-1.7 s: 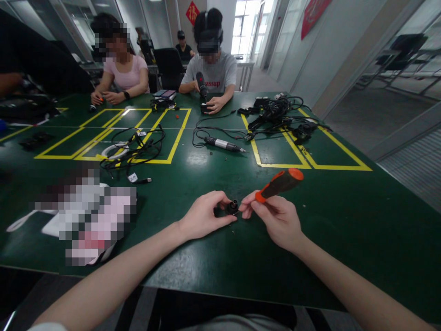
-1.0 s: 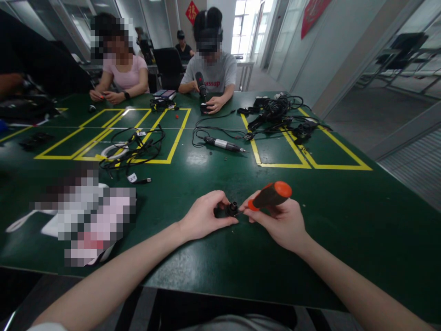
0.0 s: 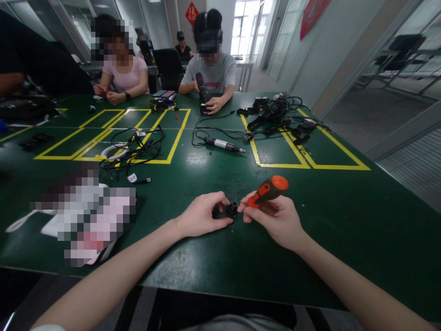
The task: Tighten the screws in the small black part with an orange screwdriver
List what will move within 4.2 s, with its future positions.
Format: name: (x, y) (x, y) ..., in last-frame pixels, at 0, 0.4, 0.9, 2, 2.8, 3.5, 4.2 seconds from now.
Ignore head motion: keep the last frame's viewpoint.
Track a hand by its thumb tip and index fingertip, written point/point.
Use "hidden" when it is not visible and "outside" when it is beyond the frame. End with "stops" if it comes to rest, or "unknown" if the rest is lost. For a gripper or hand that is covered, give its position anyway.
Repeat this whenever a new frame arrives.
orange and black screwdriver: (262, 194) (259, 193) (261, 198) (254, 187) (259, 192) (258, 196) (261, 199)

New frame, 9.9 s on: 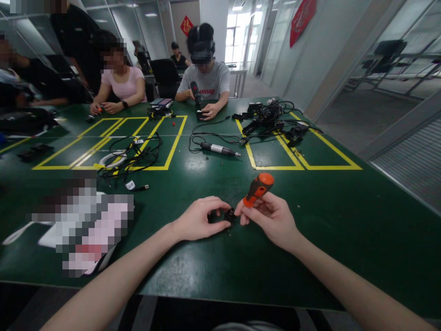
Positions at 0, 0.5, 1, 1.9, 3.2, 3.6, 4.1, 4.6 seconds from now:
left hand: (229, 225)/(231, 215) (229, 226)/(232, 214) (229, 225)/(232, 216) (229, 225)/(231, 216) (230, 225)/(232, 216) (230, 222)/(235, 204) (228, 217)/(232, 206) (225, 218)/(238, 208)

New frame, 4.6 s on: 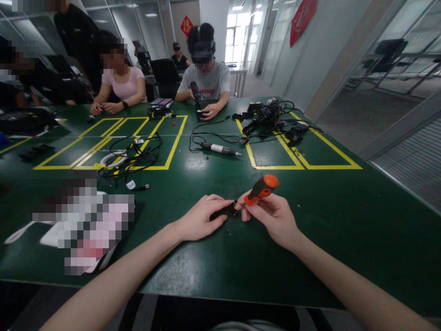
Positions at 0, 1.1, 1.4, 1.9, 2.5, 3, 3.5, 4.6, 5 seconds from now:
orange and black screwdriver: (256, 193) (255, 178) (234, 179) (233, 174) stops
small black plastic part: (227, 211) (235, 211) (239, 209) (237, 203) stops
left hand: (226, 218)/(238, 207) (258, 184)/(283, 174) (269, 187)/(264, 187) (243, 156)/(252, 170) (241, 148)/(253, 150) (239, 150)/(235, 156) (238, 153)/(243, 160) (239, 160)/(245, 154) (240, 154)/(241, 151)
right hand: (245, 204)/(241, 209) (242, 200)/(236, 202) (237, 217)/(225, 207) (228, 209)/(226, 197) (233, 206)/(227, 199) stops

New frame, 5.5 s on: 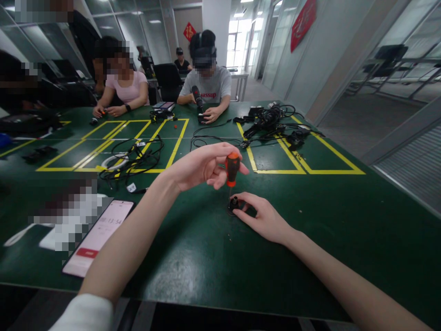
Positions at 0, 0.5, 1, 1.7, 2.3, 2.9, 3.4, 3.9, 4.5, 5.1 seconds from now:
left hand: (238, 149)/(237, 160) (238, 154)/(237, 163) (239, 162)/(241, 164) (237, 147)/(240, 161) (241, 166)/(242, 161) (241, 152)/(248, 157) (239, 149)/(252, 156) (247, 164)/(241, 161) (246, 163)/(249, 158) (254, 170)/(249, 166)

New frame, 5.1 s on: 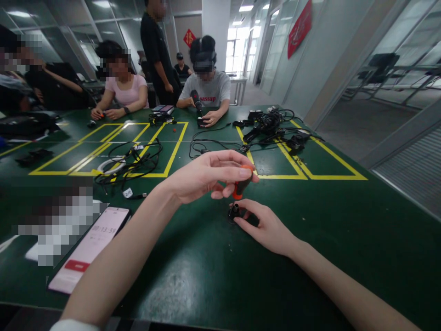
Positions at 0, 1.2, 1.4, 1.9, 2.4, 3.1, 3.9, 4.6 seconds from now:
orange and black screwdriver: (241, 187) (242, 186) (238, 187) (235, 184) (235, 179) hidden hidden (241, 168)
left hand: (257, 179)/(252, 174) (252, 172)/(256, 170) (252, 179)/(239, 171) (248, 162)/(246, 171) (268, 181)/(249, 184) (243, 177)/(252, 174) (245, 183)/(254, 177) (243, 181)/(259, 171)

